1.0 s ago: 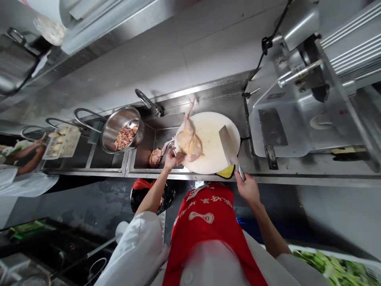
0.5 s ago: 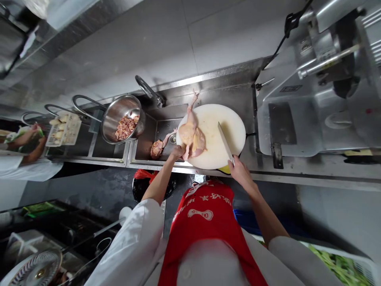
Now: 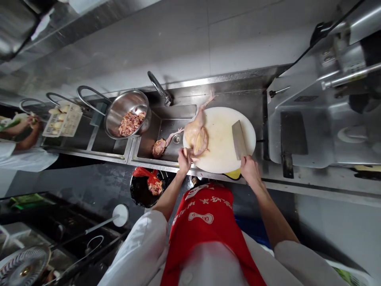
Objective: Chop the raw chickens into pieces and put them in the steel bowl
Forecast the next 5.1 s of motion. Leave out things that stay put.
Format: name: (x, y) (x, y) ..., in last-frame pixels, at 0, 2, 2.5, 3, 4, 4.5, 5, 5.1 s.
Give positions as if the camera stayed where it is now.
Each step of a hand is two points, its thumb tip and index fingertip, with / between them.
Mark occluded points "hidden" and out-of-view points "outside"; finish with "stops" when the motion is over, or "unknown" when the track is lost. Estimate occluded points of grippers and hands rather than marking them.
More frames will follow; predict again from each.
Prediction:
steel cleaver: (239, 141) (186, 145) (184, 147) (171, 111) (191, 151) (184, 130) (205, 166) (201, 163)
raw half chicken with leg: (196, 136) (176, 138) (176, 142) (177, 148) (177, 145) (180, 150) (176, 147) (176, 145)
left hand: (191, 154)/(187, 151) (189, 166)/(189, 166) (188, 166)/(189, 167) (188, 169)/(186, 167) (187, 171)/(185, 170) (189, 170)/(188, 171) (177, 171)/(177, 170) (177, 171)/(177, 171)
right hand: (242, 159)/(243, 161) (198, 157)/(201, 155) (196, 157)/(199, 157) (191, 148)/(195, 145) (205, 166)/(209, 164) (197, 156)/(201, 153) (221, 174)/(225, 176) (216, 172)/(220, 174)

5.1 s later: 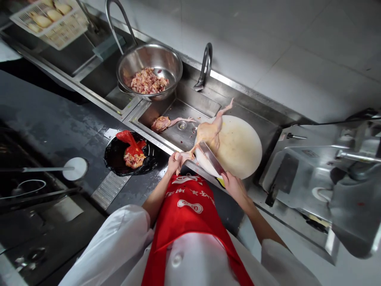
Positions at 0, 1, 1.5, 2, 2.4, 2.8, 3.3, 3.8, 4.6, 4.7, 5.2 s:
steel cleaver: (210, 160) (219, 144) (209, 140) (216, 150) (211, 137) (210, 141) (223, 122) (208, 132) (205, 133) (210, 135) (210, 134)
raw half chicken with leg: (209, 134) (221, 132) stops
raw chicken wing: hidden (201, 155) (189, 153) (203, 155) (205, 155) (204, 156) (203, 149) (199, 149) (197, 148) (200, 151) (197, 152)
left hand: (182, 157)/(180, 156) (200, 153)/(197, 154) (190, 149)/(188, 154) (203, 155)/(198, 160) (204, 156)/(200, 162) (202, 156)/(199, 160) (197, 149)/(195, 151) (197, 157)/(195, 152) (201, 157)/(199, 154) (201, 158)/(200, 158) (197, 158)/(197, 160)
right hand: (223, 175)/(223, 178) (228, 157)/(230, 157) (218, 155)/(220, 155) (224, 167)/(225, 166) (215, 155)/(213, 158) (214, 154)/(213, 157) (223, 146)/(222, 148) (211, 153)/(210, 155) (210, 150)/(210, 151) (208, 144)/(206, 146) (215, 154)/(213, 154)

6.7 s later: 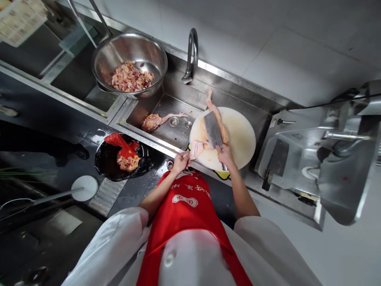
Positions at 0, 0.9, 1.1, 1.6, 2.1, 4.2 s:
steel cleaver: (213, 131) (207, 129) (199, 134) (199, 130) hidden (219, 104)
left hand: (190, 154)/(190, 155) (195, 152)/(194, 152) (195, 152)/(193, 154) (193, 151)/(191, 154) (191, 151)/(189, 153) (187, 144)/(187, 145)
right hand: (218, 145)/(217, 147) (209, 150)/(210, 149) (204, 151)/(204, 151) (202, 146)/(201, 147) unknown

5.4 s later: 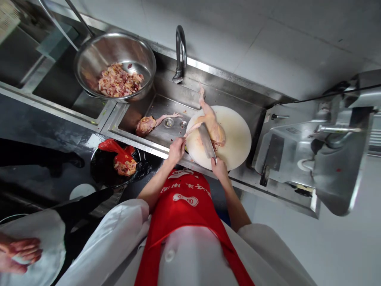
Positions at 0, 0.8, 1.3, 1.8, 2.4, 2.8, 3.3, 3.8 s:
steel cleaver: (207, 141) (206, 141) (238, 83) (213, 100) (209, 124) (202, 135) (197, 135) (203, 130)
raw chicken wing: (192, 132) (191, 142) (192, 145) stops
left hand: (185, 143)/(186, 141) (189, 150)/(186, 148) (193, 154)/(189, 154) (190, 154)/(189, 154) (190, 154)/(189, 154) (189, 154)/(187, 154) (188, 153)/(187, 153) (189, 150)/(187, 150)
right hand: (213, 159)/(214, 161) (210, 161)/(211, 157) (213, 146)/(218, 143) (208, 145)/(213, 143) (214, 151)/(217, 151) (208, 156)/(211, 157) (204, 158)/(207, 159) (208, 156)/(211, 157)

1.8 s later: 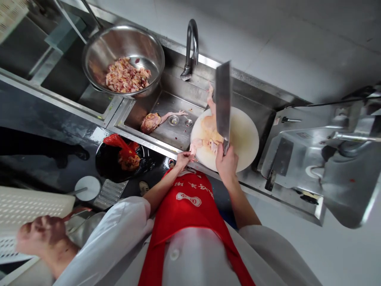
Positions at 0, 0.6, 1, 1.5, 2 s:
steel cleaver: (223, 102) (217, 126) (209, 136) (203, 136) (210, 131)
right hand: (216, 147)/(221, 145) (221, 154)/(224, 154) (214, 158)/(217, 159) (209, 160)/(213, 160) (214, 159)/(218, 159)

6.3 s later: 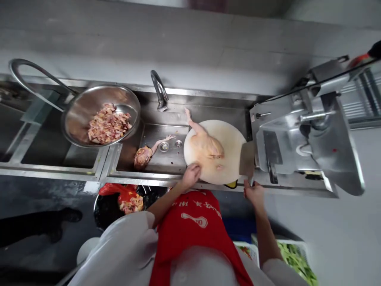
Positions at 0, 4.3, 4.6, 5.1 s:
steel cleaver: (247, 160) (237, 154) (227, 166) (222, 160)
raw half chicken with leg: (206, 145) (216, 159) (215, 159) (216, 155)
left hand: (198, 169)/(201, 167) (211, 140)/(206, 139) (209, 142)/(203, 139) (208, 142)/(203, 139)
right hand: (242, 178)/(244, 184) (241, 169)/(238, 169) (233, 174)/(229, 176) (228, 172)/(225, 171)

